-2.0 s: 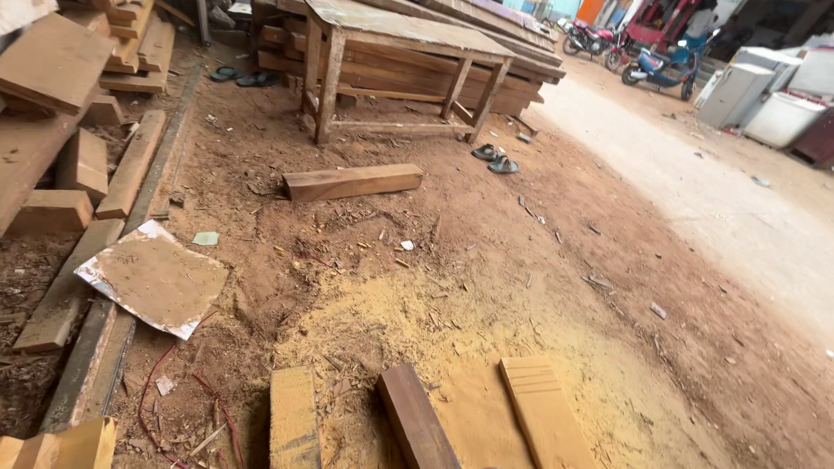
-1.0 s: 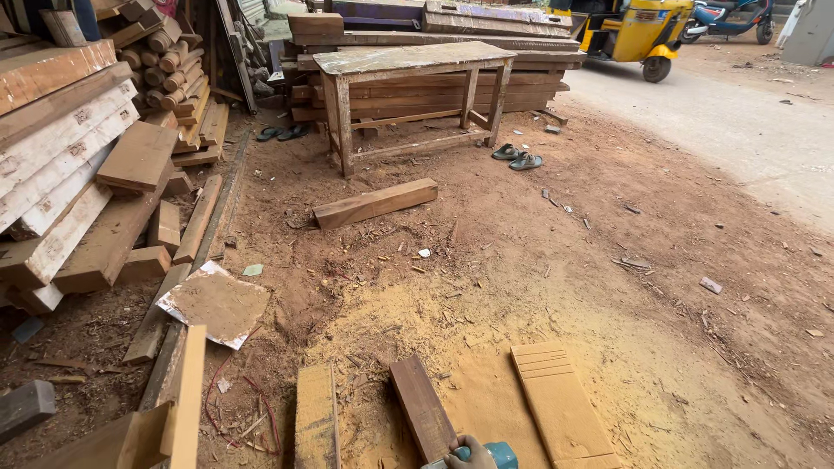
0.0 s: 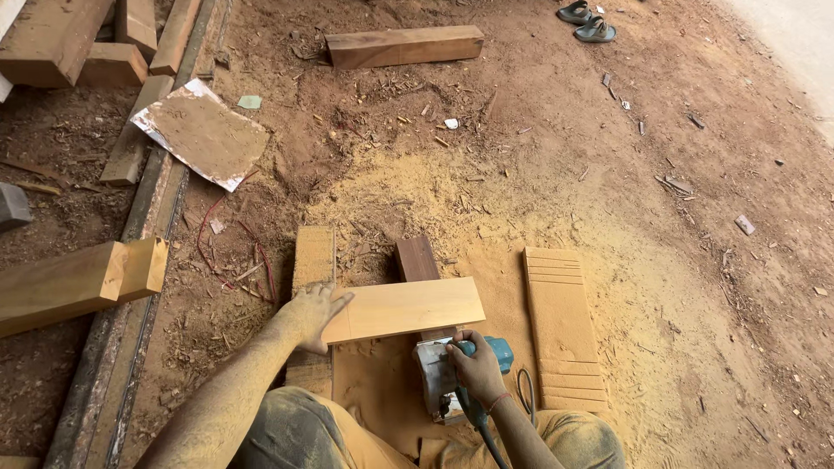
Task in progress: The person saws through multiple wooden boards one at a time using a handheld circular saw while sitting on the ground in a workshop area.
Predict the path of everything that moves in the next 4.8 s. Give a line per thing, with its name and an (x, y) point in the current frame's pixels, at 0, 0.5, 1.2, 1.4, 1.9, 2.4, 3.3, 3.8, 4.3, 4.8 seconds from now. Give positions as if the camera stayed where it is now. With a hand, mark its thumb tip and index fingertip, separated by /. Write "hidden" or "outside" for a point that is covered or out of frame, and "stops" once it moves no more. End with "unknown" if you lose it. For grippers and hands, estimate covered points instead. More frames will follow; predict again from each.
light wooden board: (397, 310) (375, 302) (353, 310) stops
teal handheld circular saw: (459, 370) (460, 353) (406, 303) (415, 299) (431, 318) (435, 308) (430, 305) (432, 303) (427, 306) (448, 276)
small plastic squeeze bottle with nozzle: hidden outside outside outside outside (134, 424) (397, 295) (426, 296) (381, 302) outside
left hand: (319, 353)/(349, 290) (319, 354)/(298, 323) outside outside outside (144, 438)/(128, 430) (366, 307)/(372, 284) (391, 306)/(400, 279) (355, 320)/(351, 296) outside
right hand: (449, 347)/(455, 342) (451, 330)/(455, 325) (452, 294)/(451, 291) (460, 300)/(460, 295) (472, 317)/(470, 308) (476, 312)/(475, 302) (474, 308)/(471, 299) (474, 307)/(472, 299) (469, 308)/(466, 299) (485, 281)/(481, 283)

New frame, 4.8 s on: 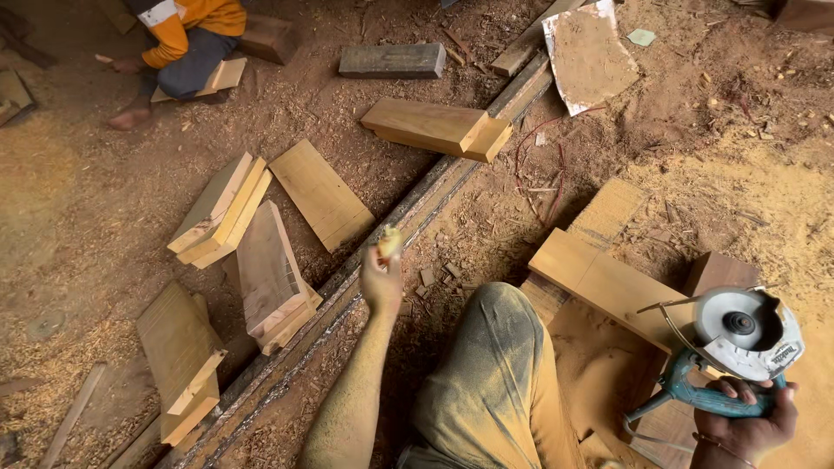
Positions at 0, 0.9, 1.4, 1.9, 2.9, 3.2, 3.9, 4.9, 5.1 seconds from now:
light wooden board: (620, 294) (620, 294) (620, 294) (602, 295) (603, 308) stops
teal handheld circular saw: (740, 349) (735, 341) (705, 354) (719, 391) (690, 397) (693, 394) (692, 390) (696, 379) (703, 371)
small plastic squeeze bottle with nozzle: (388, 244) (332, 261) (329, 256) hidden hidden hidden hidden hidden hidden
left hand: (396, 258)/(387, 248) (340, 277)/(318, 264) (418, 287)/(393, 266) (588, 324)/(622, 263) (642, 295)/(627, 291) stops
right hand: (792, 393)/(784, 389) (789, 382)/(769, 365) (764, 397)/(771, 382) (773, 402)/(782, 394) (738, 393)/(745, 391) (739, 390)/(747, 388) (744, 387)/(751, 385) (751, 371)/(759, 370) (756, 361)/(766, 359)

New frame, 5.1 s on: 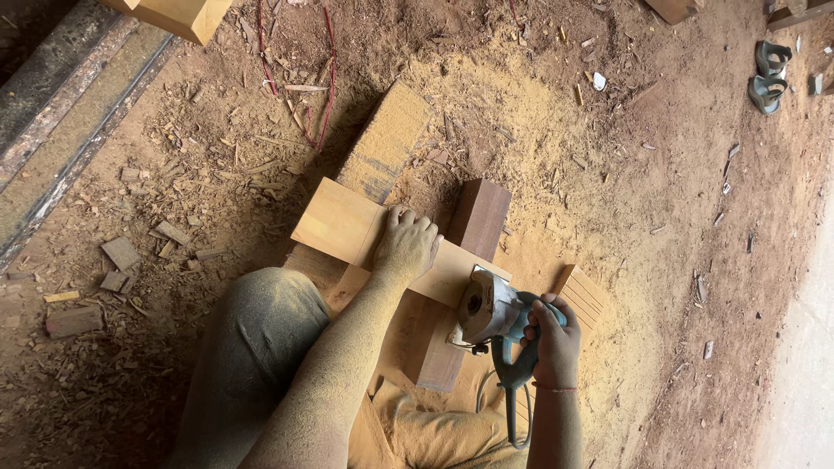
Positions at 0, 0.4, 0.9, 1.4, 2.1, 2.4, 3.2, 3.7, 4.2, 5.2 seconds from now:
teal handheld circular saw: (498, 315) (507, 291) (530, 249) (504, 328) (540, 271) (517, 347) (553, 298) (556, 394) (521, 369) (492, 340)
left hand: (441, 238)/(427, 235) (442, 235)/(428, 233) (446, 235)/(429, 232) (441, 229)/(428, 229) (441, 234)/(427, 231) (440, 235)/(427, 233) (445, 272)/(436, 219) (400, 272)/(410, 253) (446, 239)/(425, 225) (443, 238)/(422, 233)
right hand: (538, 304)/(542, 297) (549, 277)/(553, 272) (574, 237)/(581, 228) (544, 320)/(550, 314) (584, 261)/(590, 255) (554, 334)/(560, 329) (606, 291)/(612, 284) (623, 405)/(629, 395) (574, 375)/(580, 366) (530, 330)/(534, 323)

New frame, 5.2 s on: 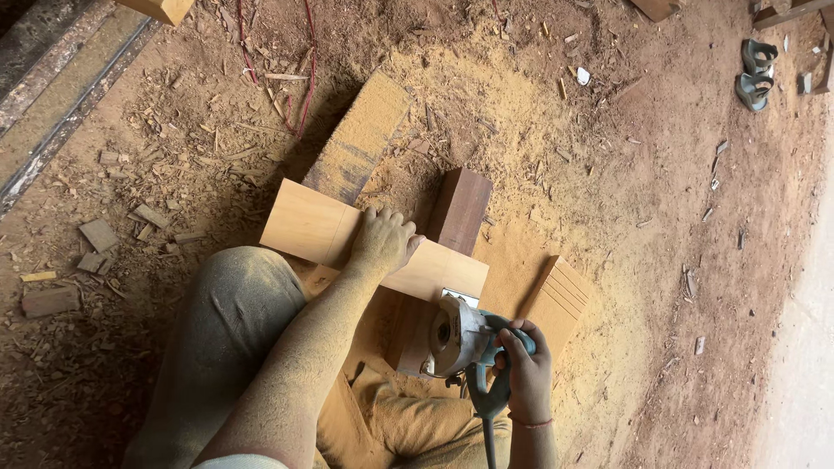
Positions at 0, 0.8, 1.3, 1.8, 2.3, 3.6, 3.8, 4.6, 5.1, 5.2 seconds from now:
teal handheld circular saw: (468, 343) (463, 340) (465, 330) (471, 312) (476, 293) (486, 298) (498, 261) (488, 307) (505, 289) (494, 326)
right hand: (506, 333)/(510, 326) (501, 329)/(506, 323) (505, 321)/(509, 315) (512, 301)/(516, 297) (518, 278)/(524, 273) (525, 286)/(532, 280) (539, 243)/(546, 236) (529, 293)/(536, 289) (548, 278)/(554, 273) (538, 311)/(544, 307)

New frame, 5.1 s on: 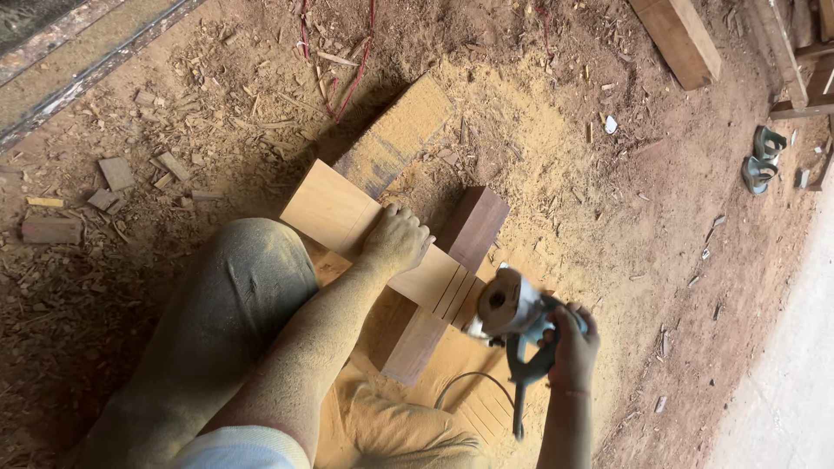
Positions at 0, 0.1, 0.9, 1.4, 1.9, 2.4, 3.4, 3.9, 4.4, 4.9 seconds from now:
light wooden board: (386, 245) (385, 245) (379, 253) (368, 268) (370, 257) (372, 252) (386, 225) (386, 240) (388, 252) (389, 250)
teal handheld circular saw: (513, 313) (497, 347) (506, 316) (504, 320) (511, 329) (485, 367) (479, 387) (468, 378) (468, 368) (459, 355)
left hand: (434, 241)/(413, 241) (433, 240)/(414, 240) (426, 249)/(407, 247) (408, 257)/(391, 255) (412, 249)/(393, 241) (420, 244)/(404, 231) (381, 221)/(375, 226) (380, 250)/(358, 243) (375, 294)/(423, 232) (420, 246)/(407, 238)
right hand: (559, 310)/(565, 306) (544, 340)/(550, 337) (547, 304)/(552, 301) (525, 301)/(529, 299) (529, 306)/(532, 305) (510, 366)/(517, 364) (513, 399)/(518, 393) (509, 387)/(514, 381) (506, 370)/(510, 364) (491, 353)/(496, 350)

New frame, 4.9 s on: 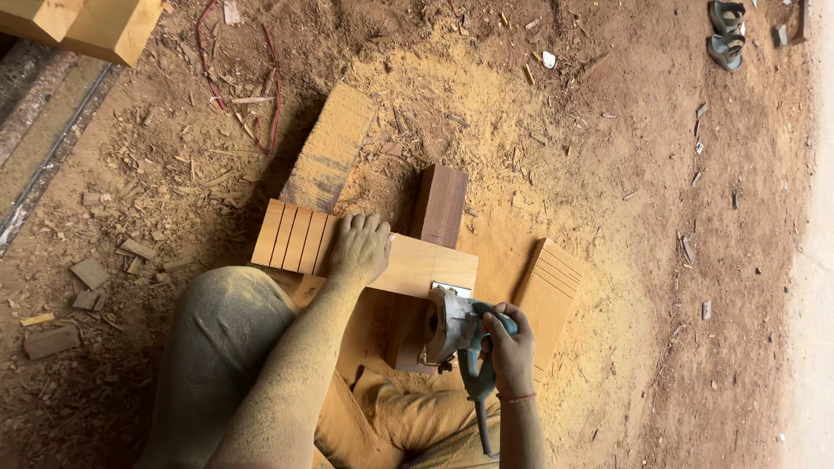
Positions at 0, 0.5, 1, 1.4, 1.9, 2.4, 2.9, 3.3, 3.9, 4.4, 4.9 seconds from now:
teal handheld circular saw: (460, 330) (458, 329) (458, 326) (457, 323) (456, 319) (461, 304) (465, 280) (476, 237) (467, 325) (489, 230) (486, 319)
right hand: (489, 318)/(494, 314) (490, 314)/(494, 309) (492, 311)/(495, 306) (492, 310)/(496, 304) (492, 306)/(496, 302) (498, 287)/(503, 283) (504, 261)/(510, 256) (513, 214)/(521, 207) (505, 310)/(511, 304) (527, 210)/(533, 205) (519, 304)/(525, 299)

